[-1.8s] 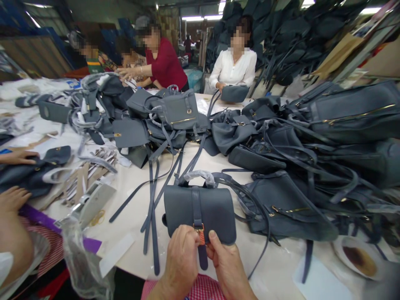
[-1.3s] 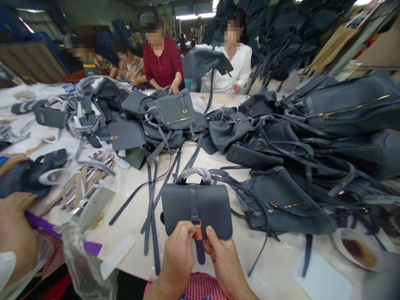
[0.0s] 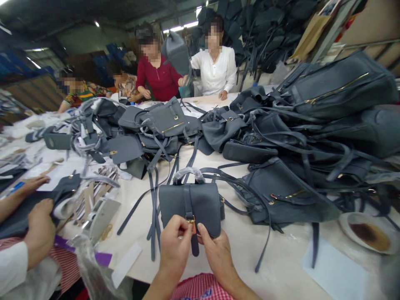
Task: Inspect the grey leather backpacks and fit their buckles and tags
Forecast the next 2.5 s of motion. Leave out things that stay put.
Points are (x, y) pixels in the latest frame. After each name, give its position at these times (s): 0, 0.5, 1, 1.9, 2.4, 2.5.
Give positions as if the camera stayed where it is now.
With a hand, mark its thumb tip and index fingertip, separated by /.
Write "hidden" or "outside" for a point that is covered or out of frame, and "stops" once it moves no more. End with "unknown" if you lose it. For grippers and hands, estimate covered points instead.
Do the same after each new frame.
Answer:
left hand: (189, 223)/(186, 235) (192, 226)/(184, 231) (184, 229)/(176, 211) (179, 239)/(181, 237) (154, 258)/(163, 237) (158, 254)/(164, 227)
right hand: (198, 222)/(194, 222) (199, 224)/(194, 224) (195, 228)/(191, 229) (197, 225)/(196, 218) (199, 222)/(199, 211) (199, 220)/(198, 209)

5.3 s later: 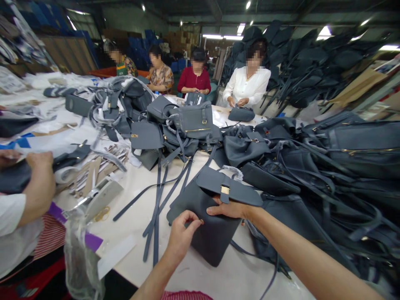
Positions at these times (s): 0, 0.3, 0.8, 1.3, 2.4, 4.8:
grey leather backpack with gold clasp: (212, 213) (213, 213) (213, 213) (221, 211) (208, 235) hidden
left hand: (199, 220)/(198, 225) (197, 217)/(198, 226) (206, 257)/(208, 261) (247, 246)/(258, 224) (254, 248)/(255, 260) unknown

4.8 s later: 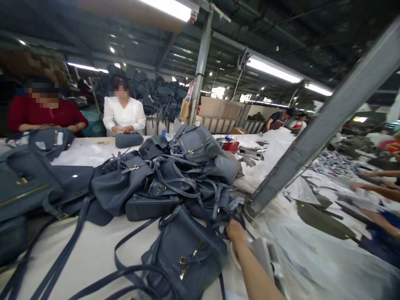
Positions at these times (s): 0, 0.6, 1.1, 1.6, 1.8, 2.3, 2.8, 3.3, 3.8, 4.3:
grey leather hang tag: hidden (232, 247) outside outside hidden hidden hidden hidden hidden hidden
right hand: (227, 223)/(229, 220) (224, 243)/(223, 245) unknown

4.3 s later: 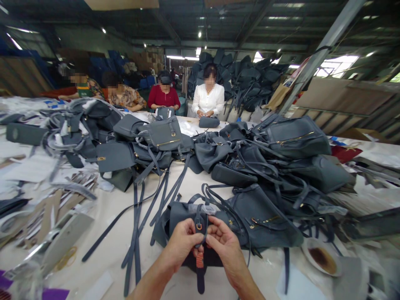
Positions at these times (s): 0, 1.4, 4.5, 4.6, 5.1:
grey leather hang tag: (200, 227) (205, 239) (206, 217) (202, 220) (204, 212)
white tissue paper sheet: hidden hidden (222, 264) (214, 260) (217, 251)
left hand: (204, 236)/(198, 232) (199, 213)/(199, 221) (218, 202)/(210, 207) (215, 203)/(207, 208) (209, 226)/(209, 215)
right hand: (205, 233)/(207, 219) (204, 257)/(205, 232) (239, 283)/(232, 241) (227, 266)/(223, 236) (227, 255)/(236, 231)

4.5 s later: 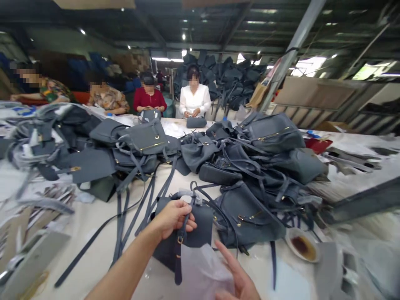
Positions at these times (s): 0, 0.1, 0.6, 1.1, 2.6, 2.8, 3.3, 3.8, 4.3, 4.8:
grey leather hang tag: (185, 225) (182, 229) (183, 220) (183, 219) (171, 256) (175, 258) (175, 264) (178, 264) (179, 241) (184, 260)
white tissue paper sheet: (203, 273) (194, 270) (197, 260) (194, 258) (182, 247) (180, 248) (177, 253) (179, 249) (181, 268) (186, 259)
left hand: (197, 207)/(191, 213) (194, 209)/(188, 214) (188, 235)/(188, 222) (190, 224)/(188, 218) (176, 229)/(174, 231) (169, 229)/(166, 222) (173, 269)/(175, 253) (165, 289)/(180, 249) (161, 257)/(172, 259) (186, 232)/(183, 242)
right hand: (219, 294)/(215, 246) (206, 277)/(206, 242) (207, 263)/(220, 234) (202, 244)/(197, 236) (184, 240)/(183, 229) (176, 247)/(183, 225) (177, 250)/(185, 232) (181, 245)/(183, 235) (175, 243)/(178, 234) (195, 252)/(202, 231)

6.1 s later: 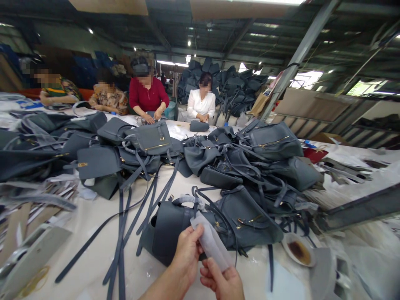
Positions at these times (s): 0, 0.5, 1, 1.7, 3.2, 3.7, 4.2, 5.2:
grey leather hang tag: (211, 246) (207, 248) (193, 252) (183, 235) hidden (189, 226) (187, 226) (183, 242)
white tissue paper sheet: (211, 244) (207, 248) (193, 254) (182, 236) hidden (187, 231) (185, 238) (180, 255)
left hand: (205, 223)/(203, 230) (201, 224)/(200, 223) (198, 232)/(197, 237) (180, 227)/(183, 234) unknown

